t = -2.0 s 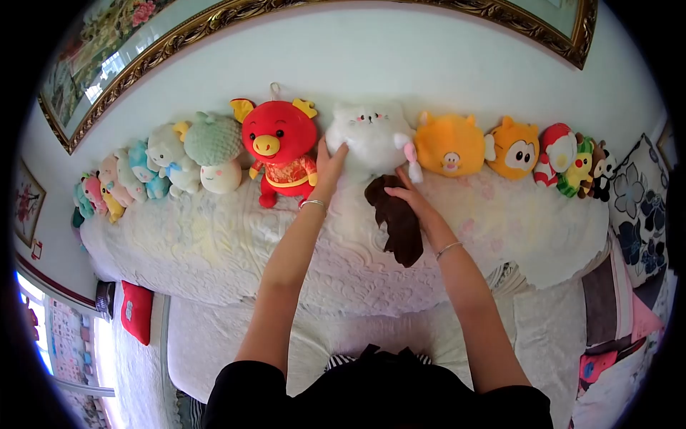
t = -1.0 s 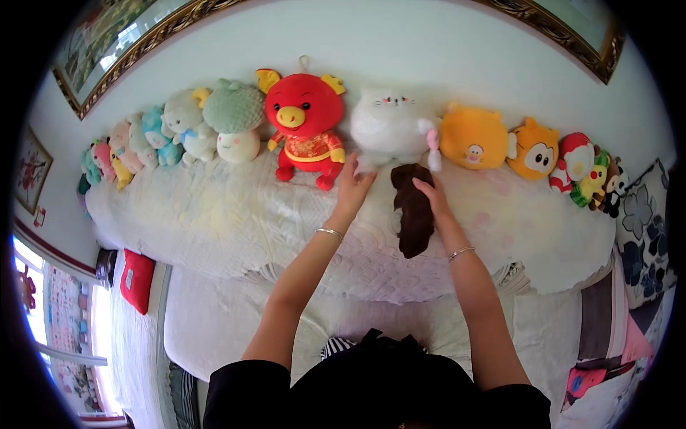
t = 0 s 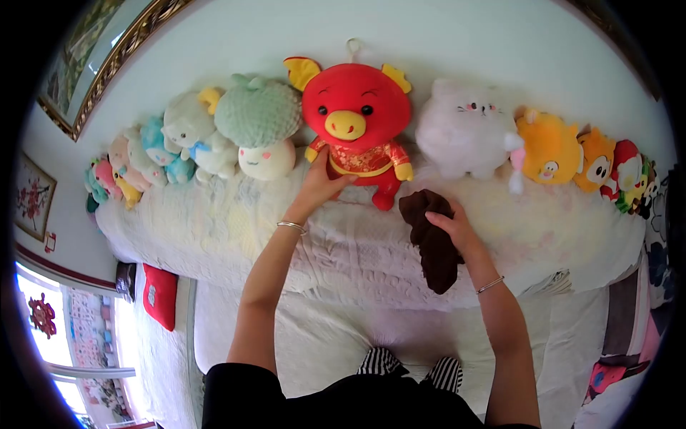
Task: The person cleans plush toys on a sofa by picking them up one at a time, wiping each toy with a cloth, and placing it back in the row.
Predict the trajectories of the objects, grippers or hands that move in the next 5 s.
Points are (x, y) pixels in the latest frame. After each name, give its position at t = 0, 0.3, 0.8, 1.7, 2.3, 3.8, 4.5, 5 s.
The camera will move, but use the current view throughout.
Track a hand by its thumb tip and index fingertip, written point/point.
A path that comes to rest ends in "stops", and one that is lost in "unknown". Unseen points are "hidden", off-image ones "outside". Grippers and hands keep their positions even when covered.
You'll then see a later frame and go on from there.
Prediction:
brown cloth: (434, 240) (432, 240) (433, 247) (425, 298) (283, 379) (404, 354) (428, 323) (372, 355)
red pig plush: (357, 131) (359, 131) (363, 140) (335, 334) (311, 354) (323, 331) (330, 350) (315, 358)
left hand: (356, 177)/(334, 145) (357, 171)/(347, 144) (366, 180)/(354, 159) (331, 349)/(313, 321) (320, 344)/(308, 327) (342, 344)/(337, 325) (339, 361)/(336, 338) (330, 364)/(328, 341)
right hand: (427, 215)/(422, 201) (429, 218)/(423, 202) (429, 221)/(423, 204) (408, 272)/(407, 238) (305, 398)/(297, 395) (406, 357)/(405, 348) (429, 281)/(421, 254) (371, 320)/(339, 308)

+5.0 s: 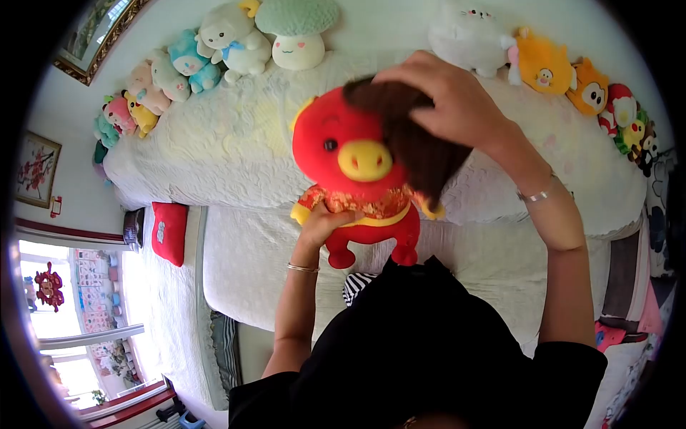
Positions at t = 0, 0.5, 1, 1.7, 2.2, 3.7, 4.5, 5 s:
brown cloth: (416, 139) (388, 126) (368, 221) (405, 174) (401, 181) (395, 225) (416, 151) (403, 149)
red pig plush: (354, 177) (332, 136) (299, 136) (288, 141) (310, 136) (336, 153) hidden hidden
left hand: (361, 214)/(358, 193) (366, 172)/(361, 159) (332, 158)/(326, 147) (323, 156)/(317, 143) (333, 155)/(336, 142) (368, 200)/(357, 169) unknown
right hand: (413, 103)/(390, 77) (394, 147)/(393, 118) (369, 224)/(360, 200) (408, 181)/(402, 150) (410, 190)/(403, 162) (415, 238)/(388, 216) (418, 127)/(398, 99) (391, 109)/(350, 70)

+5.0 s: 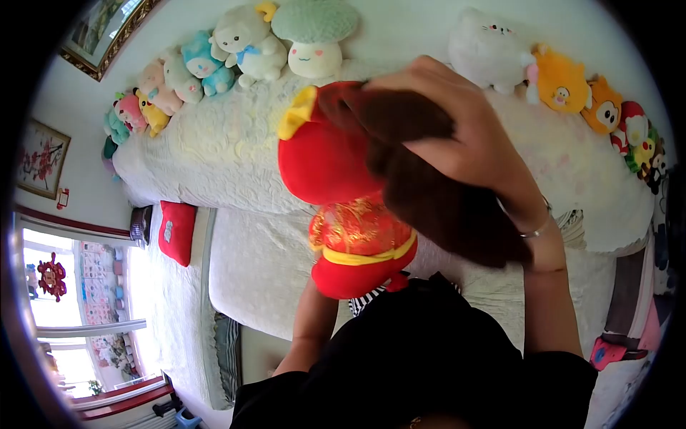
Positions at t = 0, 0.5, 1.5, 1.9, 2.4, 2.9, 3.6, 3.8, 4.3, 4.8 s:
brown cloth: (429, 182) (439, 168) (385, 251) (402, 233) (440, 240) (434, 154) (423, 134) (421, 130) (413, 133) (357, 139)
red pig plush: hidden hidden hidden hidden (309, 147) (398, 42) (400, 37) (407, 36) (401, 38) (401, 42)
right hand: (418, 138)/(379, 95) (430, 139)/(419, 107) (408, 265)/(381, 246) (416, 243)/(398, 218) (434, 235)/(429, 190) (429, 125)/(439, 86) (416, 104)/(428, 74) (412, 98)/(427, 70) (407, 106)/(424, 72) (356, 112)/(363, 89)

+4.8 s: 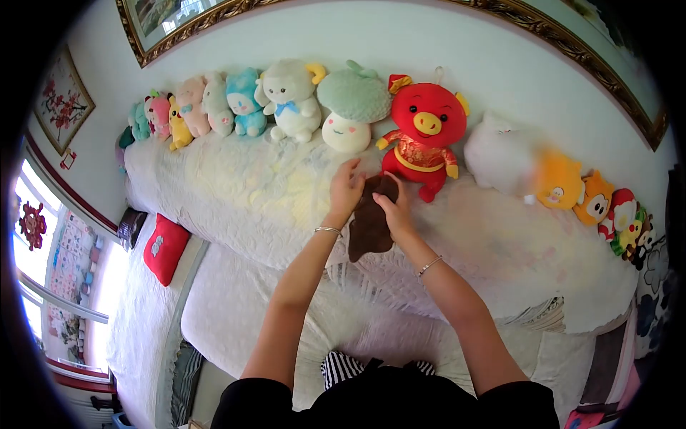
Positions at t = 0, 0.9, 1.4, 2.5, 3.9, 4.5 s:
brown cloth: (371, 220) (332, 179) (335, 175) (337, 177) (332, 217) (303, 255)
green-capped mushroom plush: (352, 105) (355, 105) (354, 104) (351, 105) (331, 133) (289, 218)
left hand: (362, 173)/(356, 158) (335, 145)/(319, 123) (330, 142)/(322, 123) (332, 142)/(320, 123) (319, 164)/(321, 141) (291, 238)/(289, 218)
right hand: (375, 196)/(385, 175) (344, 154)/(374, 145) (343, 151)/(365, 136) (345, 156)/(362, 140) (335, 196)/(349, 170) (304, 218)/(315, 199)

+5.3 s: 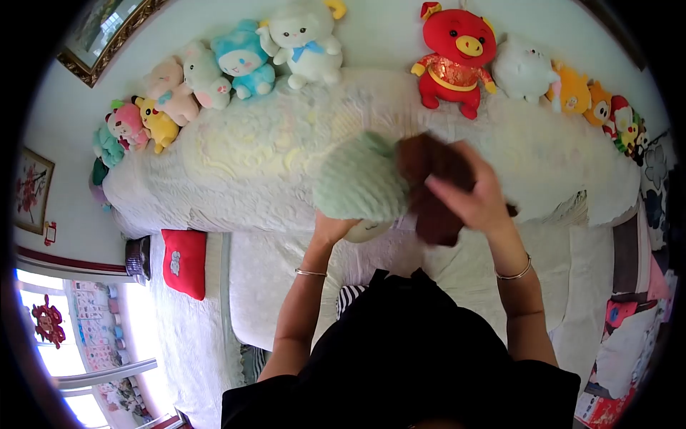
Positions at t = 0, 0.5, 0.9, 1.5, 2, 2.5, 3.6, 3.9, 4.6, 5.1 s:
brown cloth: (434, 188) (428, 136) (408, 169) (407, 160) (423, 149) (391, 213) (416, 220) (412, 215) (388, 106) (380, 106)
green-capped mushroom plush: (361, 184) (372, 214) (336, 194) (351, 166) (331, 149) (329, 143) (353, 143) (357, 132) (381, 28) (378, 33)
left hand: (365, 209)/(355, 184) (351, 223)/(363, 195) (332, 186)/(356, 180) (332, 181)/(359, 175) (351, 171)/(351, 165) (325, 143)/(346, 131) (361, 174)/(353, 166) (362, 168)/(354, 152) (375, 50)/(372, 38) (372, 55)/(366, 50)
right hand: (434, 184)/(436, 156) (420, 140)/(411, 114) (387, 130)/(378, 114) (405, 170)/(400, 141) (420, 165)/(418, 139) (398, 221)/(385, 197) (409, 211)/(412, 176) (399, 194)/(402, 149) (391, 76)/(402, 61) (386, 79)/(404, 64)

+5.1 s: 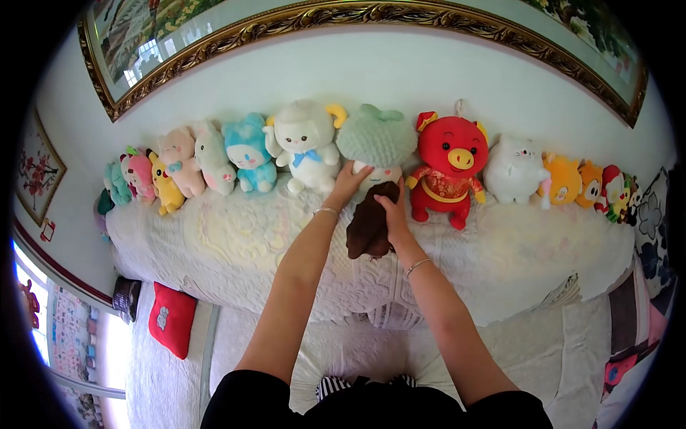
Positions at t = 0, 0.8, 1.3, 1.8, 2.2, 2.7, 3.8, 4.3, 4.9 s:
brown cloth: (371, 222) (372, 225) (371, 228) (368, 234) (328, 251) (322, 245) (355, 233) (360, 229) (319, 238)
green-capped mushroom plush: (376, 144) (380, 143) (380, 146) (380, 146) (380, 146) (380, 146) (378, 145) (372, 146) (361, 147)
left hand: (368, 167)/(364, 158) (374, 180)/(356, 162) (356, 181)/(345, 166) (356, 190)/(352, 195) (314, 212)/(312, 211) (301, 230)/(299, 227) (368, 162)/(373, 122) (367, 162)/(370, 121) (305, 180)/(296, 165)
right hand: (377, 196)/(398, 177) (382, 199)/(399, 180) (378, 207)/(387, 191) (372, 212)/(375, 200) (336, 224)/(332, 218) (324, 220)/(326, 216) (364, 207)/(382, 185) (371, 201)/(389, 185) (326, 211)/(334, 196)

